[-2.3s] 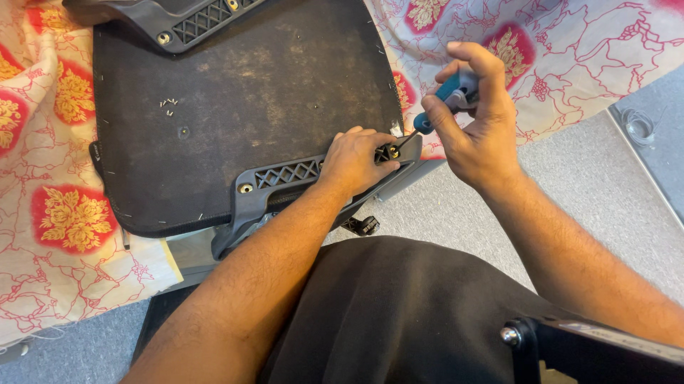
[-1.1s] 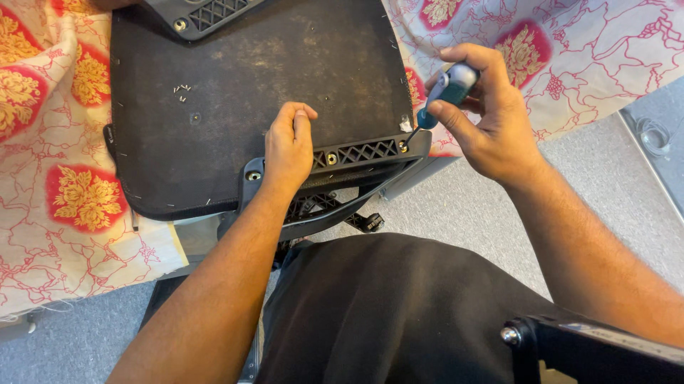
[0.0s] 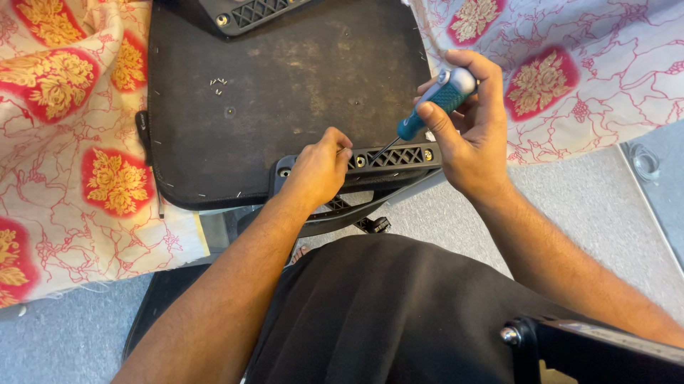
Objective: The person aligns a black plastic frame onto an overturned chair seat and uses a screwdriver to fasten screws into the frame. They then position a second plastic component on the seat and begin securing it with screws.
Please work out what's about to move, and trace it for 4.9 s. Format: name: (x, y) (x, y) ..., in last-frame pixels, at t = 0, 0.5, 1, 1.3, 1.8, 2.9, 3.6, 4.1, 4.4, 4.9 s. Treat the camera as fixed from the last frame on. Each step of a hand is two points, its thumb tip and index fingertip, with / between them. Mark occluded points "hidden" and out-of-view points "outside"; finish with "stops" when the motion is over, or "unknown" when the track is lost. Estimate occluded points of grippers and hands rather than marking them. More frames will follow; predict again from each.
teal and grey screwdriver: (432, 106) (447, 111) (443, 111) (444, 110) (437, 98) (387, 92) (393, 94) (372, 92) (382, 88) (384, 91)
brass screw: (360, 161) (360, 161) (362, 152) (364, 146) (366, 137) (359, 128) stops
left hand: (345, 149)/(343, 146) (354, 133)/(352, 135) (367, 138)/(360, 148) (370, 146)/(360, 147) (361, 159)/(361, 150) (365, 159)/(365, 151) (361, 156)/(364, 150) stops
right hand: (419, 109)/(452, 65) (435, 112)/(474, 75) (433, 111)/(472, 77) (433, 111)/(470, 75) (424, 106)/(464, 62) (374, 109)/(374, 58) (373, 102)/(383, 58) (365, 116)/(348, 56) (367, 108)/(367, 53) (359, 105)/(356, 53)

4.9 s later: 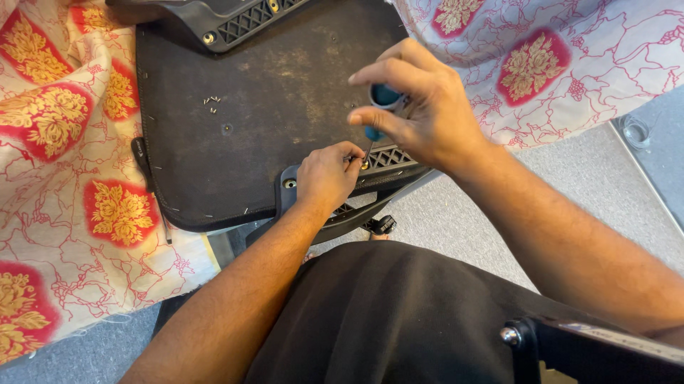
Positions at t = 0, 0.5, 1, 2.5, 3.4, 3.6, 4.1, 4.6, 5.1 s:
teal and grey screwdriver: (381, 107) (380, 106) (386, 106) (360, 112) (370, 114) (364, 112) (364, 112) (370, 111) (379, 109)
left hand: (360, 163)/(361, 158) (361, 164)/(361, 160) (358, 163)/(360, 158) (361, 150)/(363, 147) (366, 150)/(363, 141) (364, 151)/(364, 143) (364, 149)/(361, 139) (368, 152)/(369, 147) (370, 152)/(363, 146)
right hand: (357, 122)/(349, 72) (369, 123)/(359, 61) (364, 116)/(360, 62) (374, 122)/(350, 72) (375, 133)/(349, 73) (370, 131)/(350, 74) (372, 131)/(350, 79) (364, 132)/(349, 84) (355, 126)/(342, 72)

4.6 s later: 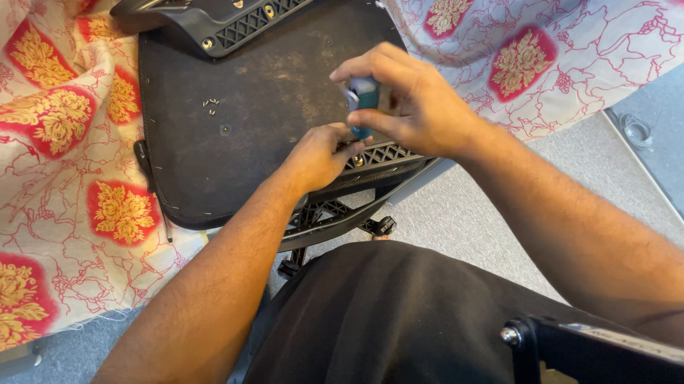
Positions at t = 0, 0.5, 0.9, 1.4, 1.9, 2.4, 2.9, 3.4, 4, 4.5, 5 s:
teal and grey screwdriver: (362, 107) (371, 104) (341, 112) (360, 107) (361, 106) (363, 110) (365, 106) (372, 105) stops
left hand: (364, 148)/(365, 143) (366, 148)/(359, 143) (358, 147)/(361, 145) (363, 163)/(354, 140) (343, 188)/(323, 153) stops
right hand: (358, 128)/(340, 81) (348, 122)/(332, 69) (354, 123)/(322, 91) (342, 119)/(332, 76) (349, 126)/(335, 73) (352, 126)/(336, 90) (369, 122)/(335, 74) (357, 121)/(355, 75) (362, 115)/(346, 72) (362, 120)/(353, 81) (349, 119)/(351, 79)

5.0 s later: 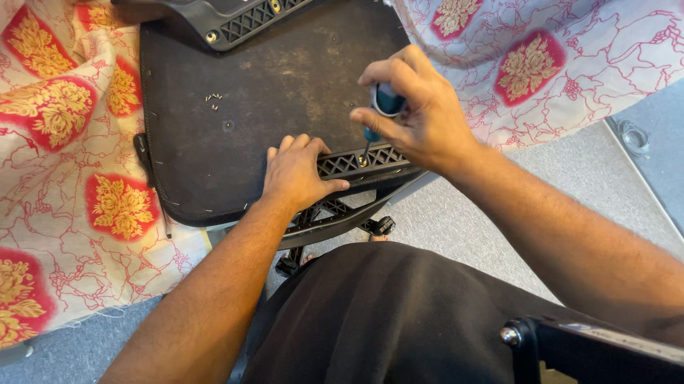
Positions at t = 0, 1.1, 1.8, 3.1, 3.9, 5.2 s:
teal and grey screwdriver: (383, 109) (395, 102) (391, 103) (383, 108) (386, 107) (472, 64)
right hand: (358, 120)/(362, 80) (374, 97)/(372, 59) (375, 112)/(379, 72) (381, 115)/(369, 61) (377, 119)/(365, 72) (458, 78)/(496, 23)

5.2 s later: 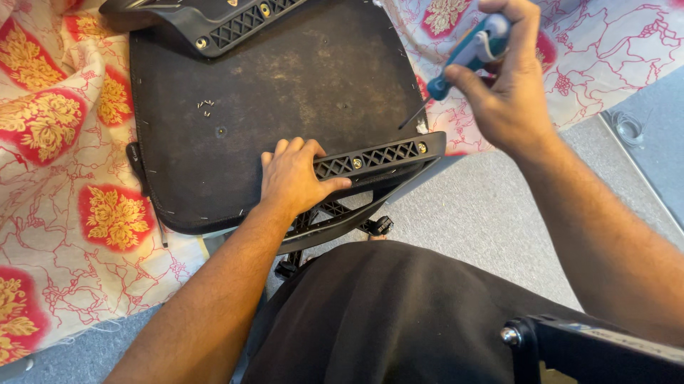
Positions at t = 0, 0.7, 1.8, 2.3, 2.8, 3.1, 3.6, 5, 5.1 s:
teal and grey screwdriver: (463, 60) (488, 97) (480, 88) (479, 90) (481, 90) (483, 92) (482, 95) (478, 93) (477, 93)
right hand: (450, 75)/(485, 19) (474, 106)/(513, 68) (470, 89)/(489, 42) (476, 79)/(494, 44) (481, 97)/(488, 50) (475, 91)/(489, 51) (474, 86)/(486, 50) (471, 98)/(484, 50) (472, 102)/(481, 50)

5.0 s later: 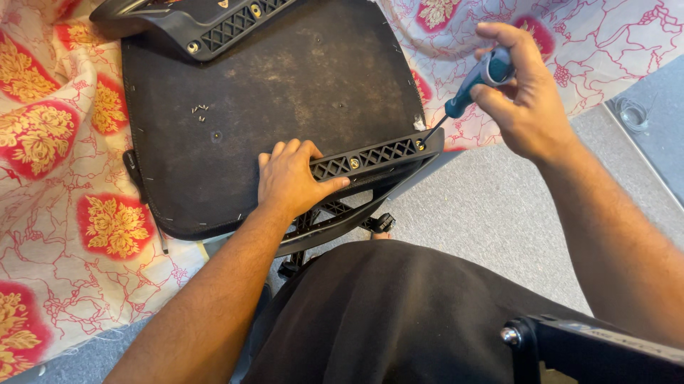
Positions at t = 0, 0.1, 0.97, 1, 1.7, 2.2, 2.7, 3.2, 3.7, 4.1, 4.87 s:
right hand: (468, 91)/(479, 41) (469, 95)/(477, 40) (466, 85)/(479, 29) (467, 87)/(479, 29) (456, 81)/(485, 45) (451, 83)/(488, 54) (458, 93)/(494, 46) (454, 79)/(487, 44) (455, 78)/(496, 42) (461, 86)/(487, 36) (470, 87)/(508, 36)

